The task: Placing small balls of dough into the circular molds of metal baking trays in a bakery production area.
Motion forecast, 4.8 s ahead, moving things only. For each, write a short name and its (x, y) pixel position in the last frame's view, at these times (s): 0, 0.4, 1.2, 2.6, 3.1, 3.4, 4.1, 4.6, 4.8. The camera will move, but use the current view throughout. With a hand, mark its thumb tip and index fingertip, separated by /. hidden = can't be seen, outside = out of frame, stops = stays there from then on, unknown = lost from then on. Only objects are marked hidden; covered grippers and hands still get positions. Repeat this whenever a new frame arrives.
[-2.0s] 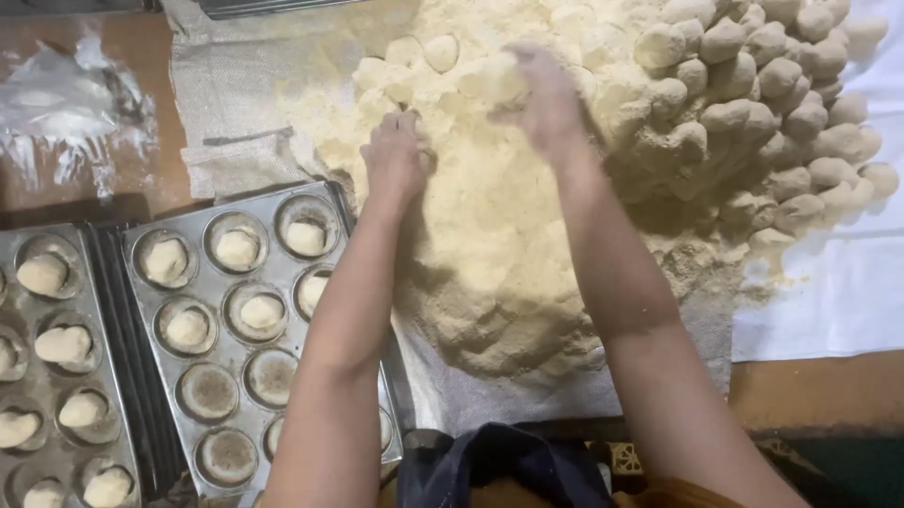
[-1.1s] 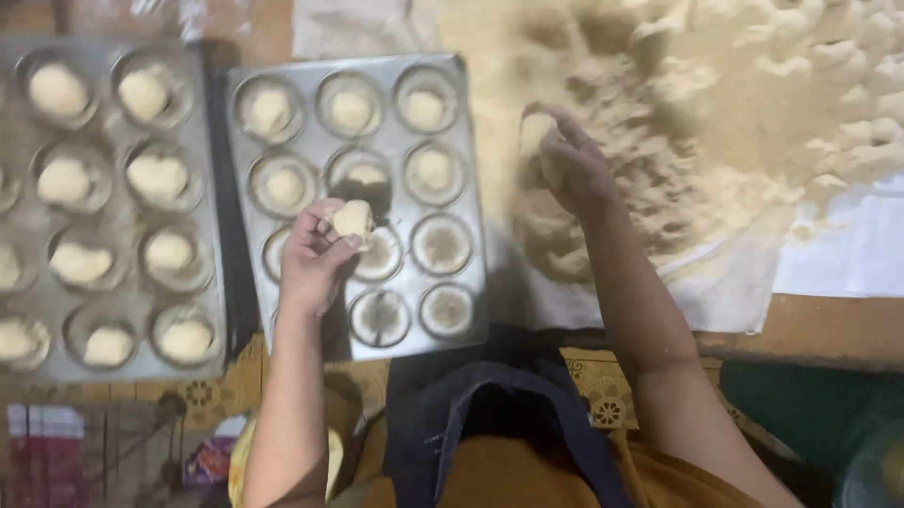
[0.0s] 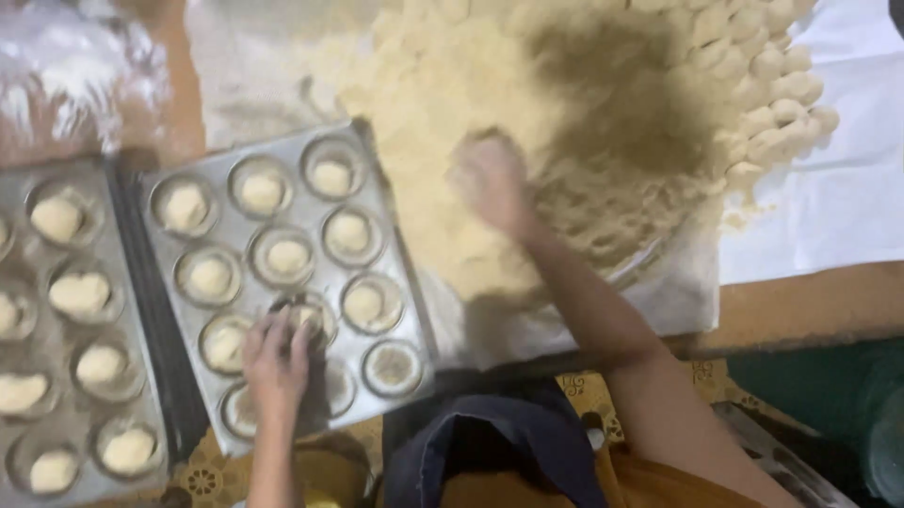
small dough ball: hidden hidden (388, 296) (261, 420) stops
small dough ball: hidden (577, 39) (539, 142) (316, 395) stops
left hand: (302, 328)/(285, 311) (533, 107)/(540, 88) (379, 297)/(381, 278) (391, 377)/(373, 368) (397, 359)/(366, 350) (501, 277)/(477, 257) (544, 180)/(536, 156) (508, 232)/(486, 209) (426, 258)/(383, 235)
right hand: (454, 166)/(469, 179) (572, 45)/(584, 24) (537, 150)/(541, 133) (442, 372)/(425, 361) (637, 273)/(633, 255) (709, 217)/(698, 204) (716, 180)/(704, 166) (700, 191)/(690, 179) (690, 213)/(681, 194)

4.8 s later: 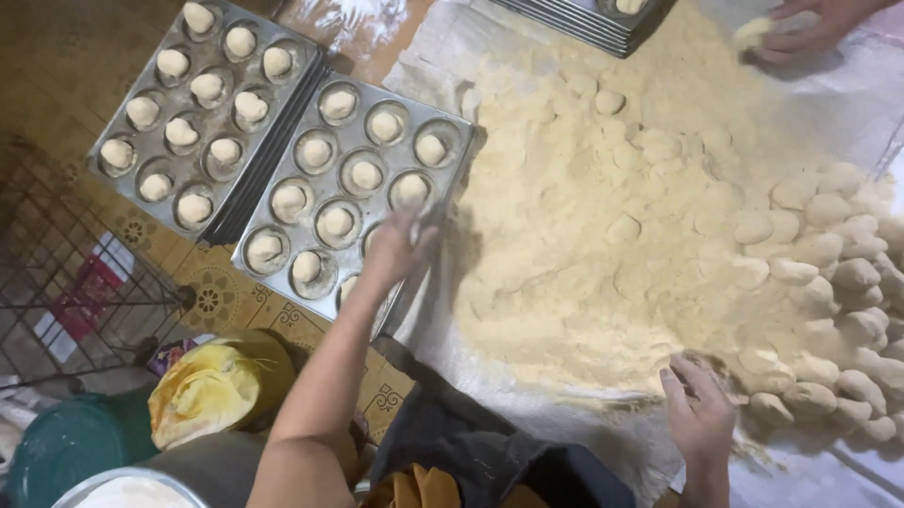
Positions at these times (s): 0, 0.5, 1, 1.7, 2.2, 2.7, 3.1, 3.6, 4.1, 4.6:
metal twelve-cup baking tray: (352, 198) (352, 198) (352, 198) (363, 209) (217, 107) (224, 114) (202, 114) stops
left hand: (435, 230)/(423, 196) (362, 125)/(348, 103) (282, 208)/(270, 189) (235, 202)/(248, 208) (71, 90)/(84, 97) (109, 117)/(123, 120) (156, 81)/(149, 66) (561, 91)/(554, 77) (577, 166)/(600, 121) (561, 135)/(572, 105)
right hand: (666, 375)/(674, 356) (502, 317)/(511, 308) (416, 281)/(420, 271) (422, 267)/(430, 281) (251, 164)/(261, 178) (244, 160)/(254, 173) (418, 262)/(426, 260) (576, 315)/(585, 306) (574, 317)/(582, 307) (599, 181)/(599, 171)

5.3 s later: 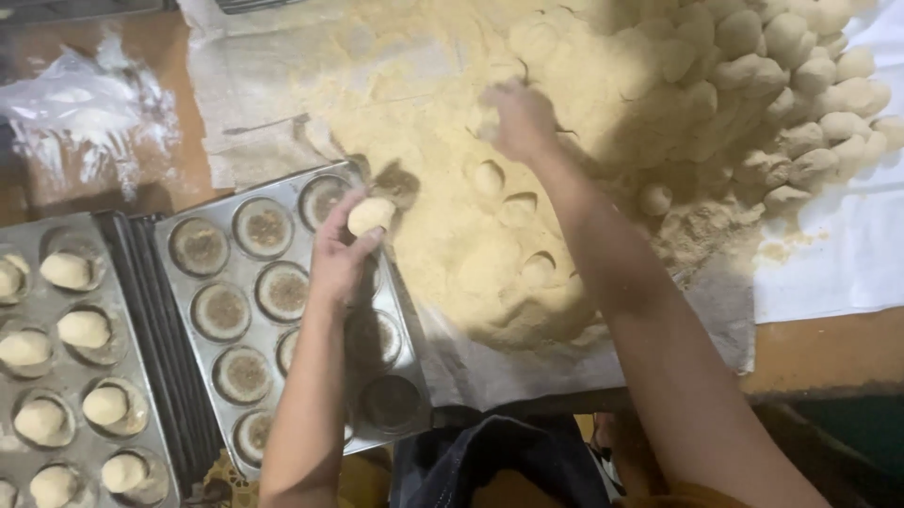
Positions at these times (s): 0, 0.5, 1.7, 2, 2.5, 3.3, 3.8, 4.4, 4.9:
small dough ball: (370, 216) (257, 293) (193, 256) stops
small dough ball: hidden (371, 192) (273, 235) (254, 243) stops
small dough ball: hidden (403, 223) (324, 219) stops
small dough ball: hidden hidden hidden hidden (486, 160) (205, 313) (212, 318) stops
small dough ball: hidden hidden hidden hidden (577, 152) (275, 300) (295, 298) (278, 300) (278, 300)
small dough ball: hidden hidden hidden hidden hidden hidden hidden (537, 226) (432, 294)
small dough ball: hidden hidden hidden hidden hidden hidden hidden (563, 227) (463, 277)
left hand: (383, 232)/(366, 191) (267, 304)/(244, 274) (284, 231)/(263, 212) (433, 191)/(437, 143) (482, 163)/(486, 133) (207, 328)/(189, 314) (301, 309)/(294, 295) (530, 251)/(532, 215) (425, 298)/(420, 301)
right hand: (483, 126)/(480, 102) (370, 205)/(369, 179) (391, 194)/(391, 173) (510, 199)/(507, 175) (570, 166)/(581, 136) (281, 316)/(274, 297) (315, 307)/(317, 271) (551, 242)/(561, 209) (645, 212)/(650, 192)

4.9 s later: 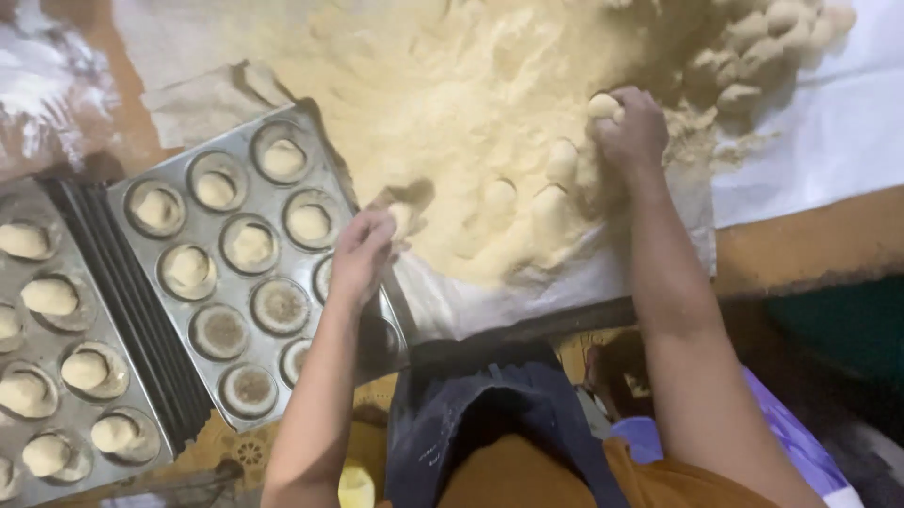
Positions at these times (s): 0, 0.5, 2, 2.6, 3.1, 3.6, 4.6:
small dough ball: (400, 219) (215, 351) (217, 337) stops
small dough ball: (429, 206) (311, 274) (272, 325) stops
small dough ball: (605, 107) (325, 284) (73, 396) stops
small dough ball: hidden hidden hidden (390, 211) (236, 388) (150, 423) outside
small dough ball: hidden hidden hidden (502, 181) (317, 341) (27, 483) (27, 483)
small dough ball: hidden hidden (563, 165) (558, 164) (347, 329) (339, 354) (102, 458)
left hand: (393, 223)/(389, 226) (225, 350)/(203, 344) (418, 193)/(419, 171) (391, 221)/(382, 195) (230, 406)/(207, 387) (249, 394)/(230, 381) (211, 395)/(199, 385)
right hand: (604, 119)/(607, 100) (314, 291)/(308, 259) (470, 238)/(450, 217) (493, 186)/(506, 159) (328, 344)/(326, 329) (334, 368)/(321, 340) (378, 262)/(384, 258)

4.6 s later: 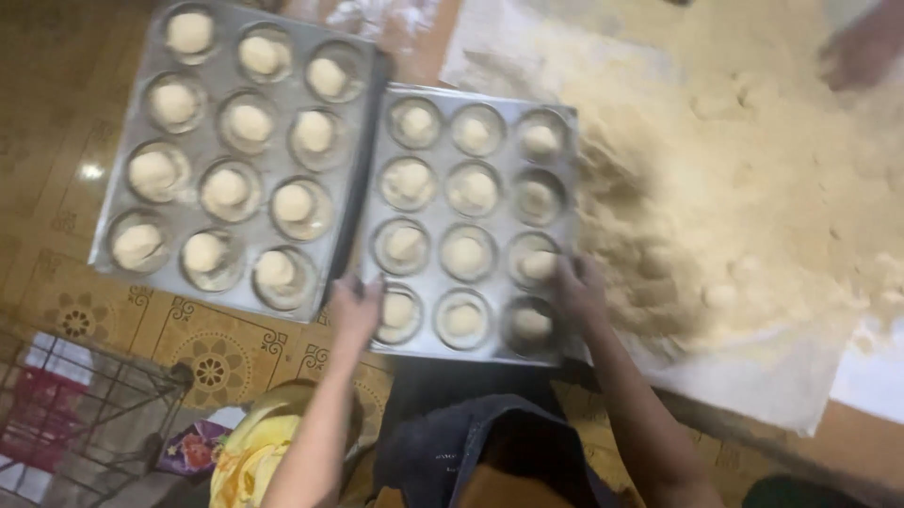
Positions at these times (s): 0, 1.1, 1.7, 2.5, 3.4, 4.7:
metal twelve-cup baking tray: (469, 223) (246, 146) (235, 166) stops
small dough ball: hidden hidden hidden hidden (526, 200) (423, 124)
small dough ball: hidden hidden hidden hidden (641, 211) (485, 136)
small dough ball: hidden hidden hidden hidden (633, 248) (543, 143)
left hand: (377, 282)/(359, 269) (120, 198)/(124, 182) (463, 192)/(459, 184) (647, 277)/(651, 270) (531, 206)/(528, 186) (578, 123)/(575, 102)
right hand: (569, 258)/(568, 258) (334, 198)/(343, 205) (488, 216)/(488, 214) (718, 279)/(740, 256) (651, 215)/(644, 199) (669, 173)/(685, 160)

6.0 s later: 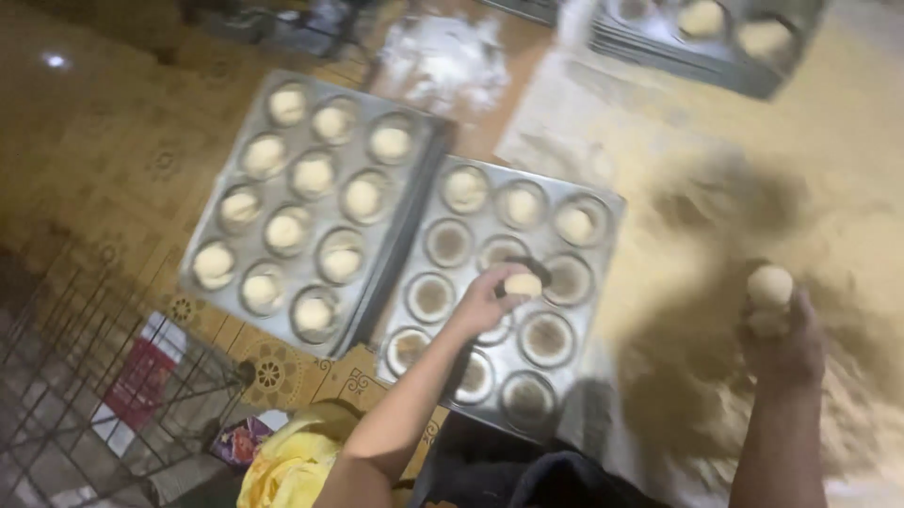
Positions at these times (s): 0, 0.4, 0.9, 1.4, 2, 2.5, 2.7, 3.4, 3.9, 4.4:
small dough ball: (523, 285) (438, 264) (436, 246) stops
small dough ball: (770, 286) (530, 253) (495, 259) (502, 262) (490, 257) stops
small dough ball: (766, 322) (668, 301) (557, 276) (547, 277) stops
small dough ball: hidden hidden hidden hidden hidden (789, 242) (761, 273) (395, 318) (410, 305) (425, 293)
small dough ball: hidden hidden hidden hidden hidden hidden outside (485, 316) (459, 311) (478, 309)
left hand: (529, 297)/(527, 269) (441, 274)/(435, 252) (485, 265)/(486, 247) (499, 252)/(495, 243) (732, 269)/(733, 275) (771, 252)/(801, 227) (769, 279)/(776, 257) (404, 327)/(397, 307) (431, 287)/(426, 269) (480, 300)/(477, 285)
right hand: (745, 294)/(779, 283) (533, 262)/(533, 244) (552, 291)/(563, 251) (604, 315)/(618, 284) (804, 286)/(828, 267) outside outside (485, 319)/(491, 306) (504, 323)/(519, 300) (702, 307)/(697, 310)

